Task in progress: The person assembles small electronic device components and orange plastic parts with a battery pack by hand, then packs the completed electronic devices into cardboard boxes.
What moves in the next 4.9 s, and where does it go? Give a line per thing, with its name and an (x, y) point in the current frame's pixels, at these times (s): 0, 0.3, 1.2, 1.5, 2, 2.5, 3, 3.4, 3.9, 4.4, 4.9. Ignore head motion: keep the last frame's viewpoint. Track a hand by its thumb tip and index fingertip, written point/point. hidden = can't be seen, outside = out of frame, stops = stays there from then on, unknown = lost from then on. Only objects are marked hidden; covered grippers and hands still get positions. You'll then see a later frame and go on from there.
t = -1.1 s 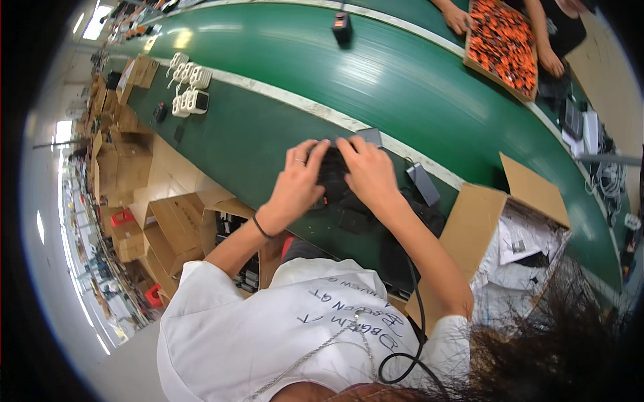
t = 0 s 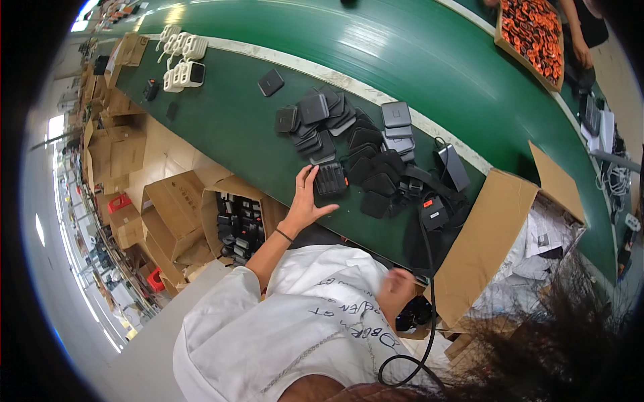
black cube speaker with orange buttons: (330, 179) (332, 185) (321, 169) (329, 181) (337, 175) (337, 173) (337, 174) (335, 176) (329, 164) (336, 169) (335, 173)
black square cover panel: (375, 204) (373, 205) (367, 213) (356, 207) (360, 211) (366, 211) (358, 215) (369, 214) (344, 174) (346, 179) (340, 180)
left hand: (332, 201)/(315, 166) (327, 200)/(329, 166) (313, 175)/(325, 157) (330, 180)/(338, 152) (336, 168)/(348, 156) (336, 168)/(348, 153) (337, 171)/(348, 156) (333, 166)/(345, 148) (326, 155)/(337, 136) (329, 163)/(342, 144) (328, 172)/(341, 149)
right hand: (386, 274)/(397, 269) (367, 214)/(382, 199) (369, 209)/(381, 200) (363, 202)/(376, 187) (360, 218)/(372, 196) (369, 213)/(372, 212) (356, 214)/(366, 208) (366, 214)/(391, 205) (338, 174)/(357, 160) (355, 179)/(365, 167) (351, 178)/(361, 168)

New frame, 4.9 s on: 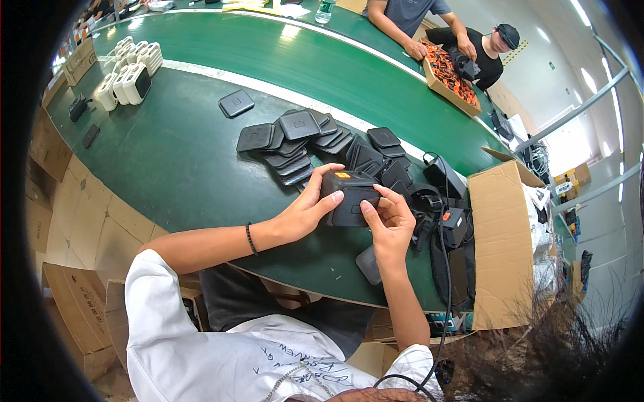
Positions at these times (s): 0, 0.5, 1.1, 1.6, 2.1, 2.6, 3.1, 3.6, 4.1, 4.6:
black cube speaker with orange buttons: (347, 195) (349, 195) (347, 203) (347, 209) (347, 214) (351, 208) (353, 192) (350, 192) (359, 188) (354, 199)
black square cover panel: (353, 206) (355, 208) (346, 215) (346, 221) (345, 225) (351, 211) (356, 190) (354, 189) (365, 189) (358, 197)
left hand: (339, 193)/(343, 168) (341, 193)/(345, 167) (336, 201)/(344, 174) (337, 206)/(346, 180) (332, 205)/(342, 184) (341, 203)/(339, 165) (341, 211)/(343, 158) (340, 210)/(341, 159) (341, 206)/(345, 164) (342, 206)/(350, 171)
right hand: (363, 204)/(375, 186) (363, 208)/(374, 188) (373, 199)/(370, 181) (374, 206)/(367, 186) (373, 210)/(358, 194) (374, 199)/(362, 201) (354, 216)/(371, 183) (351, 211)/(366, 188) (354, 214)/(375, 185) (346, 220)/(373, 186)

